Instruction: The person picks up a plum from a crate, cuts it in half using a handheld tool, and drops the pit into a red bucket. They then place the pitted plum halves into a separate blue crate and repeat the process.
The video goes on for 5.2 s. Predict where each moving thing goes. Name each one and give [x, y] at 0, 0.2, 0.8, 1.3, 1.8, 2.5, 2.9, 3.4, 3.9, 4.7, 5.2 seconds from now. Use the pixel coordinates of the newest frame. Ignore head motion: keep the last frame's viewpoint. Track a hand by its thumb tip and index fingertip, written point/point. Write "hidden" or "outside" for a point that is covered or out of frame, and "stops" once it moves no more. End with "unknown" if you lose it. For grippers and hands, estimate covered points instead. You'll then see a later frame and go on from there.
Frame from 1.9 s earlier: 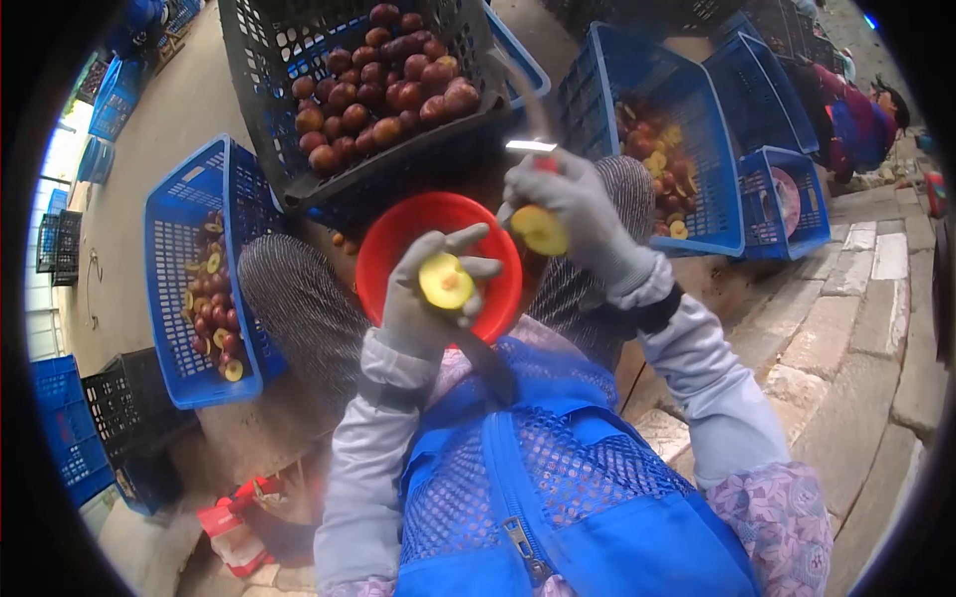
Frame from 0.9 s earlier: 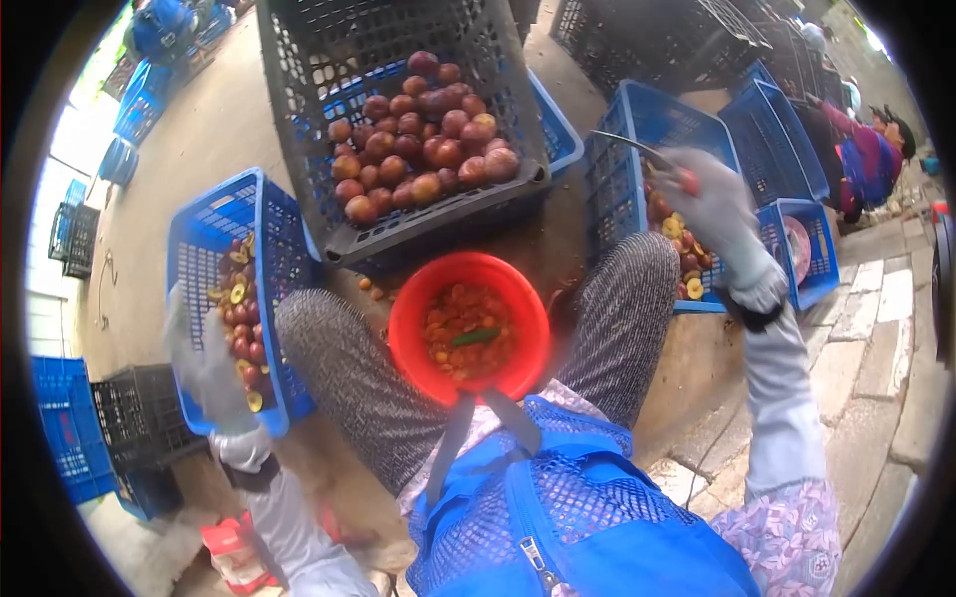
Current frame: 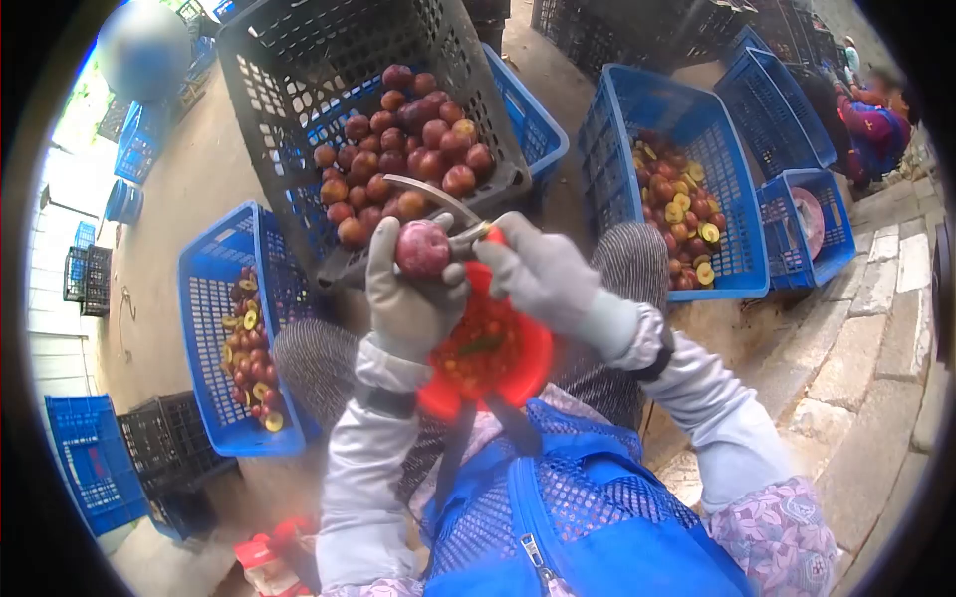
red-handled curved knife: [476, 225] [463, 287] [481, 312] [471, 311] [476, 316] [478, 347] [490, 345] [473, 342] [471, 339] [464, 359] [479, 353]
whole red plum: [423, 249] [439, 297] [453, 326] [446, 326] [453, 332] [450, 339] [453, 335] [443, 337] [427, 341] [431, 345] [426, 351]
left hand: [382, 225]/[441, 220] [402, 289]/[444, 269] [420, 303]/[449, 286] [414, 314]/[445, 288] [422, 323]/[469, 310] [424, 333]/[454, 304] [468, 340]/[474, 318] [462, 347]/[452, 322] [441, 347]/[423, 316] [434, 345]/[432, 314] [452, 365]/[408, 321]
right hand: [481, 248]/[494, 253] [470, 312]/[491, 305] [478, 328]/[478, 346] [498, 315]/[485, 359] [469, 340]/[477, 319] [483, 368]/[498, 360] [495, 366]/[490, 347] [481, 359]/[479, 346] [480, 356]/[499, 346] [466, 367]/[456, 376] [486, 368]/[500, 362]

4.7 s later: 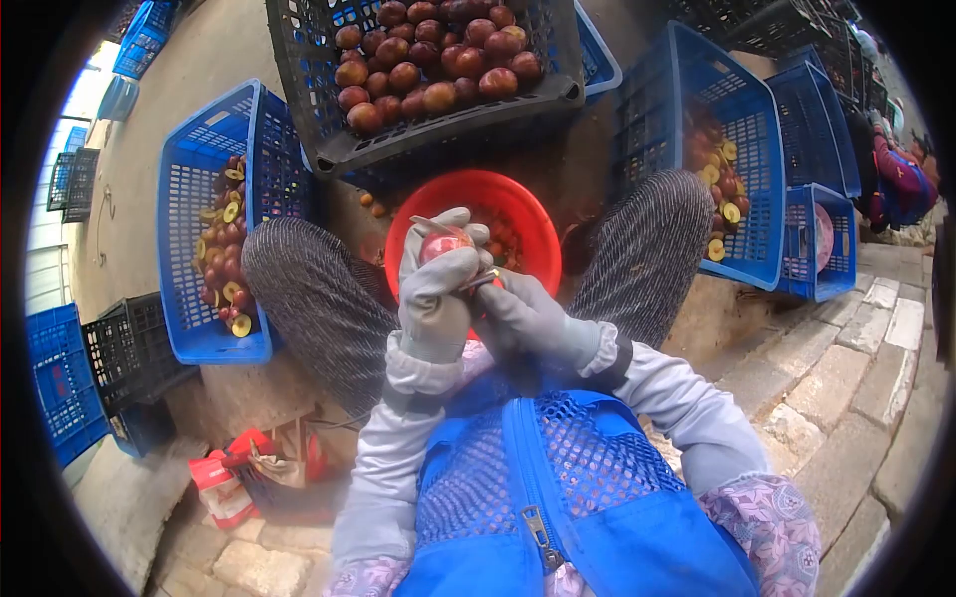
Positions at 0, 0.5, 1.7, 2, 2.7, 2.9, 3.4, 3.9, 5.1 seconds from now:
red-handled curved knife: [484, 275] [501, 272] [499, 198] [507, 193] [433, 238] [458, 213] [420, 262] [413, 302] [499, 268]
whole red plum: [447, 251] [438, 258] [470, 267] [478, 261] hidden hidden hidden hidden [462, 273]
left hand: [458, 249]/[458, 214] [471, 279]/[426, 217] [438, 236]/[461, 241] [451, 232]/[452, 248] [467, 249]/[465, 247] [469, 248]/[462, 245] [481, 289]/[464, 272] [485, 338]/[467, 297] [423, 263]/[471, 234]
right hand: [487, 284]/[469, 293] [509, 290]/[522, 286] [474, 213]/[470, 228] [480, 214]/[479, 222] [444, 242]/[462, 251] [453, 235]/[460, 244] [434, 281]/[453, 277] [429, 310]/[441, 301] [510, 297]/[516, 289]

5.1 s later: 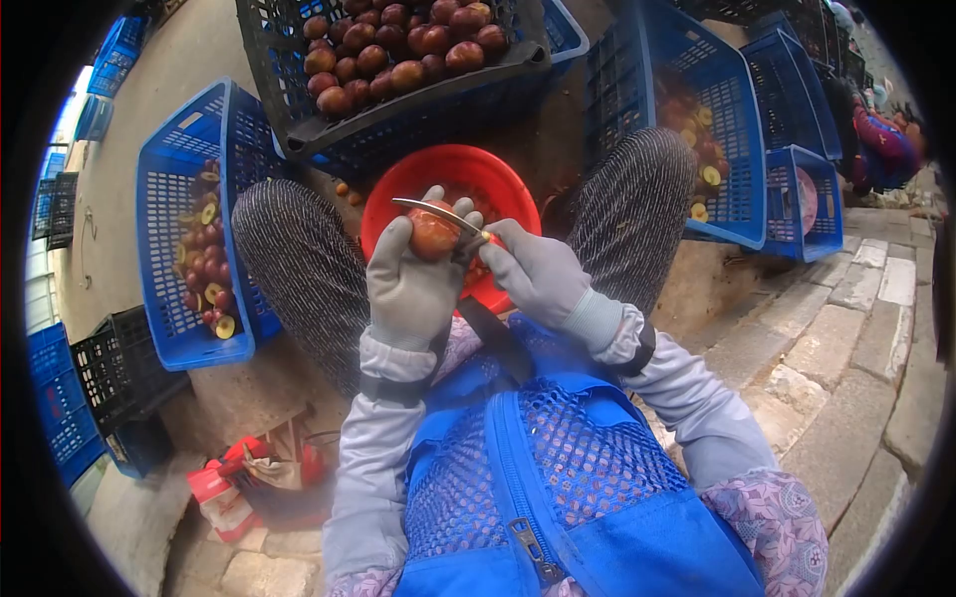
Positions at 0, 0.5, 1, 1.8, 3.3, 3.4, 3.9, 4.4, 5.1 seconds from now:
red-handled curved knife: [475, 233] [480, 241] [489, 243] [503, 245] [383, 58] stops
left hand: [393, 222]/[442, 194] [416, 224]/[443, 197] [469, 235]/[451, 196] [456, 247]/[424, 198] [439, 149]/[450, 150] [444, 152]/[443, 156] [410, 167]/[414, 178] [438, 180]/[425, 182] [478, 252]/[461, 231]
right hand: [486, 254]/[493, 247] [485, 257]/[490, 250] [494, 249]/[490, 240] [496, 250]/[495, 236] [450, 119]/[451, 143] [451, 126]/[448, 149] [426, 156]/[421, 178] [446, 166]/[448, 182] [457, 238]/[462, 242]

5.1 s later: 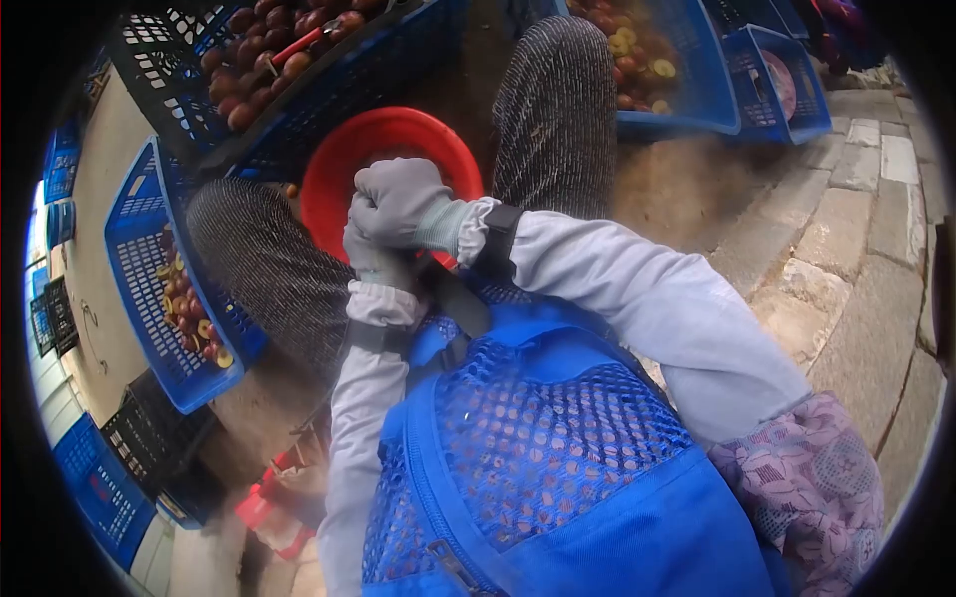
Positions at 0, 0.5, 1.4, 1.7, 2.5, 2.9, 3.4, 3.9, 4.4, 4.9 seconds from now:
whole red plum: hidden [371, 209] [371, 179] hidden hidden hidden hidden hidden hidden hidden
left hand: [402, 209]/[377, 193] [335, 198]/[369, 185] [374, 170]/[365, 150] [381, 178]/[378, 165] [415, 260]/[394, 230] [437, 309]/[411, 265] [436, 291]/[413, 261] [437, 290]/[415, 267] [437, 288]/[415, 272] [384, 287]/[411, 280]
right hand: [363, 202]/[373, 204] [343, 163]/[359, 173] [364, 141]/[375, 151] [373, 150]/[384, 166] [355, 232]/[371, 232] [372, 302]/[379, 289] [376, 322]/[379, 309] [386, 335]/[388, 325] [397, 347]/[399, 337] [404, 351]/[394, 338]

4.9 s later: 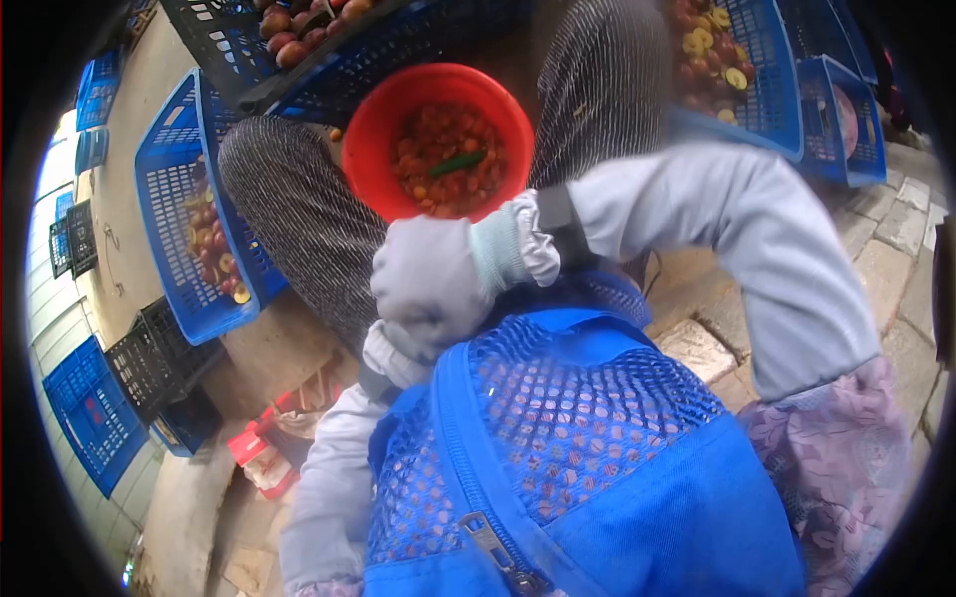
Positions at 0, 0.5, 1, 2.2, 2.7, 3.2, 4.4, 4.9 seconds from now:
red-handled curved knife: [329, 2] [329, 2] [329, 2] [327, 122] [352, 168] [378, 169] [426, 143] [437, 138]
whole red plum: hidden [430, 218] [344, 213] [226, 167] [265, 172] [260, 182] [308, 143] [321, 122]
left hand: [420, 250]/[449, 245] [395, 187]/[425, 168] [295, 187]/[354, 159] [185, 190]/[239, 117] [217, 196]/[287, 116] [206, 203]/[286, 128] [301, 145]/[350, 95] [317, 130]/[353, 77]
right hand: [431, 322]/[423, 306] [400, 159]/[403, 185] [381, 18]/[415, 22] [317, 139]/[334, 134] [328, 173]/[345, 206] [338, 176]/[363, 212] [393, 155]/[406, 185] [398, 136]/[400, 164]

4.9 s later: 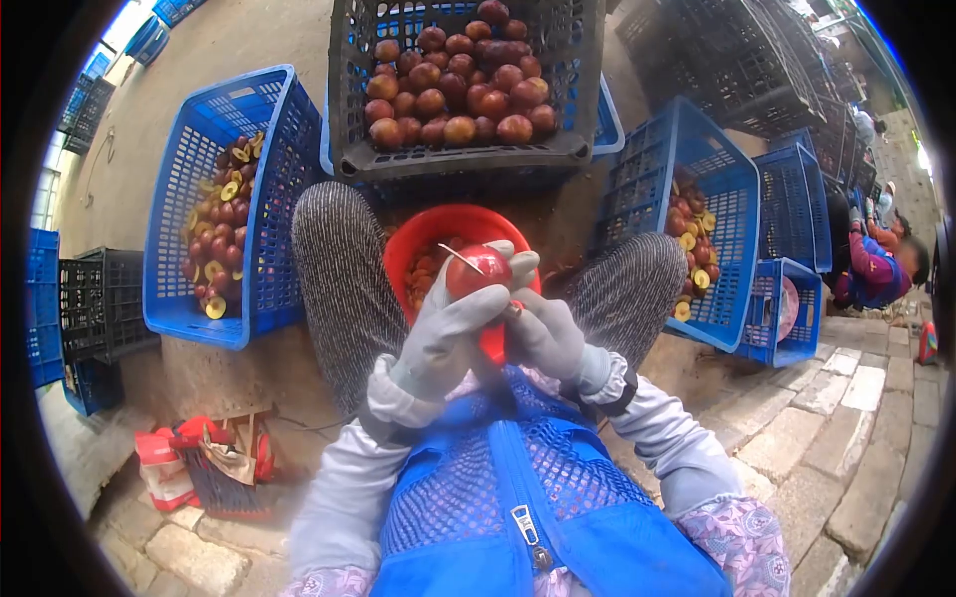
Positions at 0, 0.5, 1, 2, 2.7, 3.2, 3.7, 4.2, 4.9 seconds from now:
red-handled curved knife: [502, 297] [504, 306] [508, 320] [478, 55] stops
whole red plum: [478, 276] [468, 282] [453, 288] [406, 255] hidden hidden hidden hidden [467, 334]
left hand: [493, 294]/[501, 248] [496, 307]/[481, 246] [486, 316]/[444, 232] [373, 225]/[423, 200] [420, 232]/[426, 241] [448, 241]/[439, 248] [445, 256]/[436, 256] [471, 312]/[459, 300] [486, 337]/[478, 303]
right hand: [518, 311]/[494, 320] [514, 322]/[493, 330] [519, 332]/[511, 352] [397, 231]/[410, 222] [437, 226]/[437, 245] [445, 226]/[444, 247] [440, 239]/[448, 255] [442, 299]/[453, 306] [462, 304]/[466, 310]

